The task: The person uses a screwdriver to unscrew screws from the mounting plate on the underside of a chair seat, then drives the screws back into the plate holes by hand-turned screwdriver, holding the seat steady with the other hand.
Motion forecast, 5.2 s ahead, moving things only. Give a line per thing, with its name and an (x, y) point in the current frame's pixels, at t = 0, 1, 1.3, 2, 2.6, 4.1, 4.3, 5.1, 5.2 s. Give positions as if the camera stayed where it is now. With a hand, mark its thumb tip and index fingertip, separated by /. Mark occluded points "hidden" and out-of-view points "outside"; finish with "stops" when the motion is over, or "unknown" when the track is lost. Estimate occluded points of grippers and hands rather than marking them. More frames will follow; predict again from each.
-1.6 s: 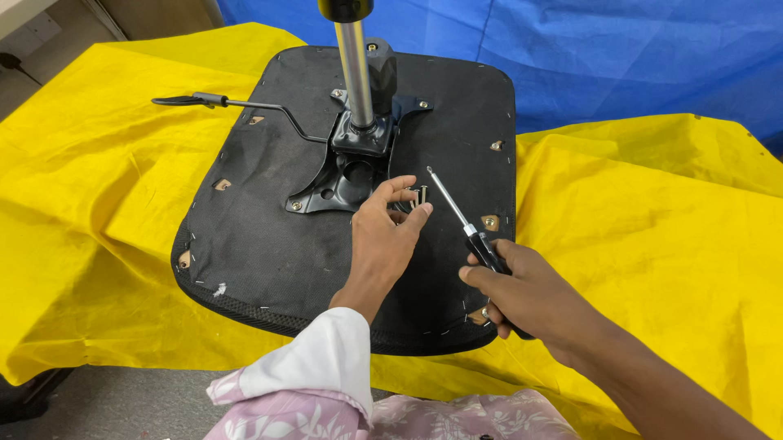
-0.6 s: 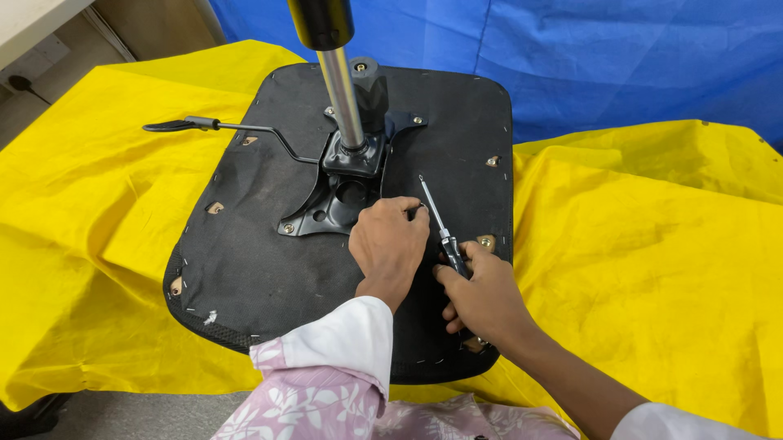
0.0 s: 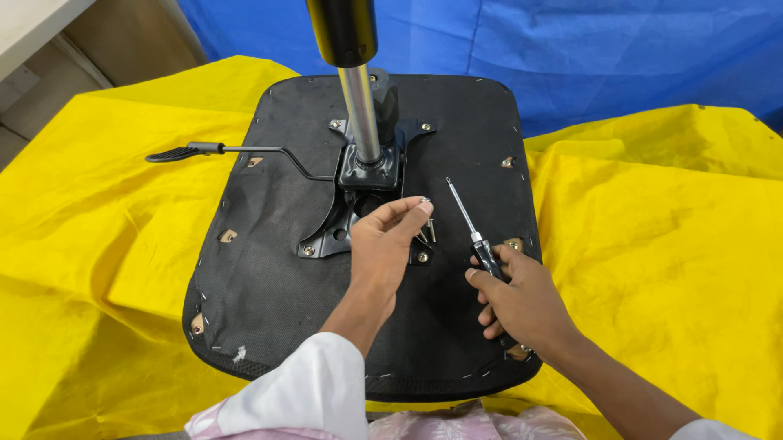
black-handled screwdriver: (483, 254) (403, 284) (371, 277) (343, 242) (350, 231) (239, 227) (233, 227) (182, 224) (177, 229)
silver screw: (425, 202) (268, 256) (264, 263) (269, 276) (280, 279) (287, 287) stops
left hand: (426, 206)/(427, 204) (271, 263)/(271, 246) (268, 271)/(272, 251) (268, 284)/(275, 266) (276, 289)/(284, 269) (287, 299)/(288, 283) stops
right hand: (467, 271)/(472, 270) (394, 315)/(408, 293) (373, 319)/(380, 279) (356, 282)/(356, 243) (363, 251)/(378, 228) (241, 230)/(250, 191) (235, 230)/(243, 193) (191, 229)/(158, 190) (206, 229)/(154, 188)

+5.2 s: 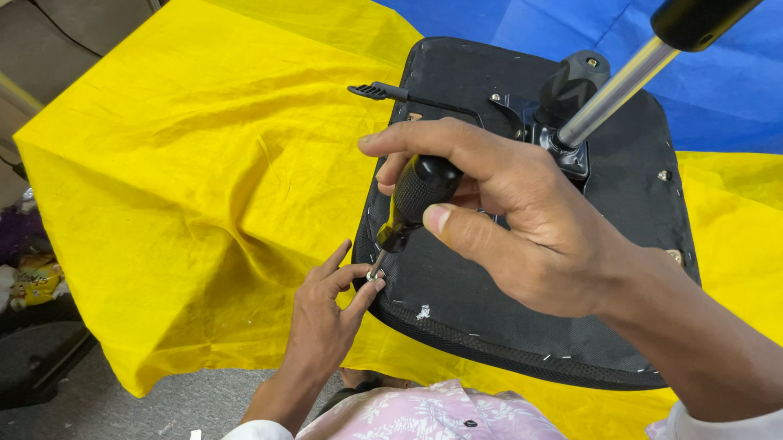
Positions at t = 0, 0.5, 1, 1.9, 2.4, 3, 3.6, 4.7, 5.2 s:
black-handled screwdriver: (409, 209) (399, 213) (395, 200) (419, 207) (422, 211) (424, 215) (403, 215) (406, 212) (410, 210)
silver screw: (372, 276) (373, 271) (380, 271) (393, 286) (398, 277) (395, 277) (391, 277) stops
left hand: (380, 287)/(372, 270) (380, 281)/(374, 265) (384, 282)/(383, 267) (395, 297)/(393, 284) (403, 293)/(407, 260) (402, 288)/(412, 254) (399, 288)/(407, 254) stops
right hand: (444, 213)/(389, 154) (395, 222)/(386, 165) (411, 198)/(382, 140) (436, 230)/(441, 158) (463, 220)/(471, 153) (463, 236)/(476, 166) (438, 233)/(434, 161) (452, 228)/(457, 164) (451, 234)/(460, 169)

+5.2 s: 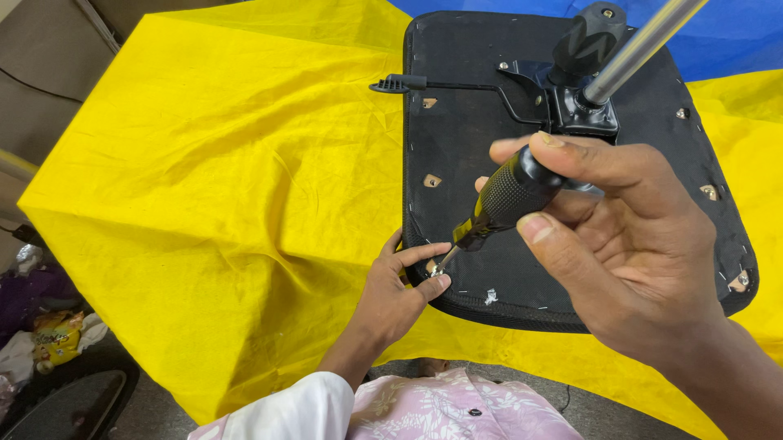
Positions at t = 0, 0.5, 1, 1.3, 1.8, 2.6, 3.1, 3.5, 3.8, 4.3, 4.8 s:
right hand: (539, 229)/(547, 161) (537, 225)/(539, 163) (545, 225)/(537, 163) (526, 235)/(535, 167) (526, 239)/(530, 178) (529, 235)/(511, 177) (513, 241)/(517, 177) (514, 239)/(514, 181) (524, 243)/(513, 188) (532, 238)/(516, 186) (535, 231)/(521, 175)

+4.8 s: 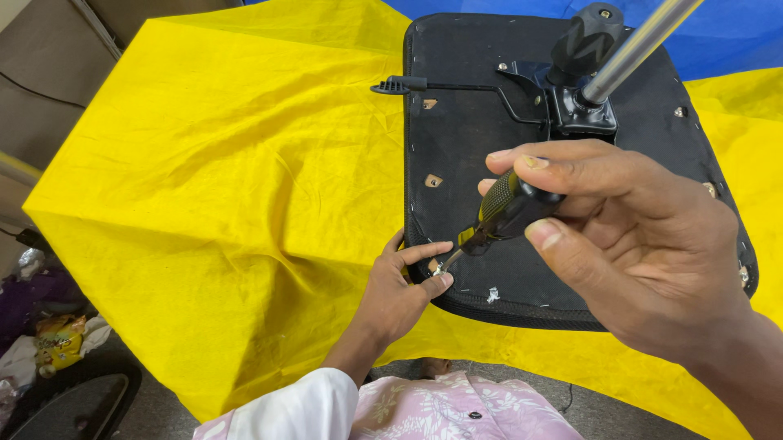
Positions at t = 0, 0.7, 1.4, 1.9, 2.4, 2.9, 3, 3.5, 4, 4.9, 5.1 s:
right hand: (542, 231)/(527, 175) (531, 230)/(536, 169) (525, 233)/(527, 169) (528, 226)/(529, 163) (525, 228)/(525, 165) (524, 214)/(536, 157) (530, 213)/(543, 156) (536, 230)/(547, 174) (541, 227)/(551, 170) (533, 229)/(519, 169) (532, 225)/(518, 166)

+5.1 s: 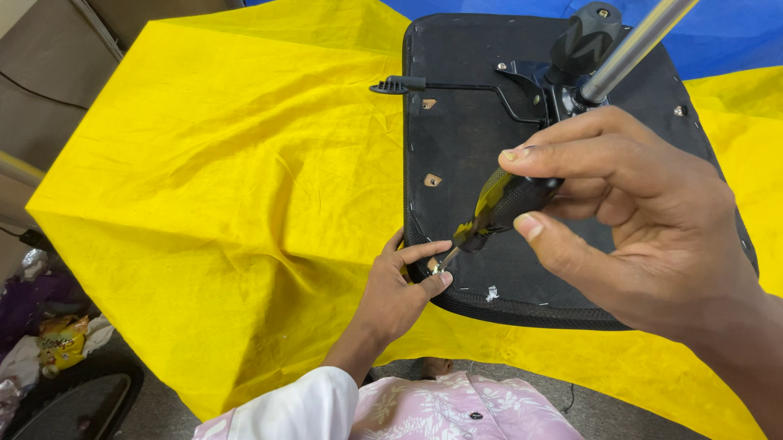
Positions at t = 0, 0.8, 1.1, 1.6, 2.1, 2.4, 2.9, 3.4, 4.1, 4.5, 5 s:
right hand: (530, 223)/(516, 165) (539, 220)/(568, 145) (541, 231)/(533, 171) (538, 224)/(522, 161) (537, 229)/(516, 167) (521, 226)/(518, 166) (532, 226)/(530, 168) (536, 227)/(534, 169) (526, 222)/(527, 167) (517, 228)/(518, 173) (513, 227)/(516, 171)

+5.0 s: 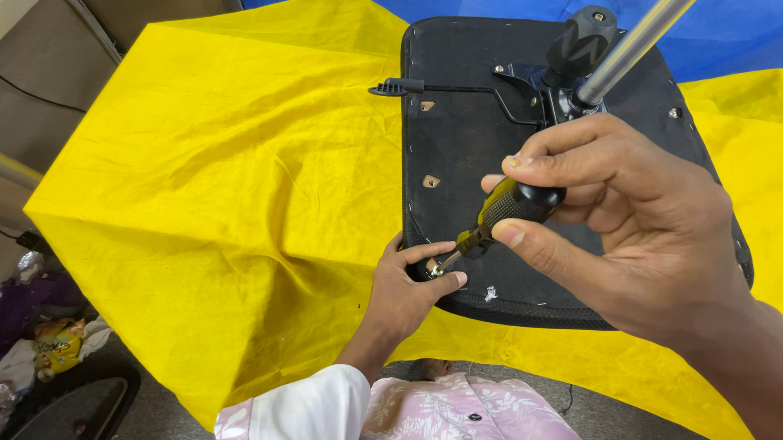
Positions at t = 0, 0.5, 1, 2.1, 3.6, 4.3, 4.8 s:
right hand: (515, 230)/(518, 175) (528, 231)/(519, 158) (541, 233)/(536, 179) (528, 229)/(528, 173) (545, 230)/(536, 180) (537, 231)/(525, 184) (531, 232)/(523, 179)

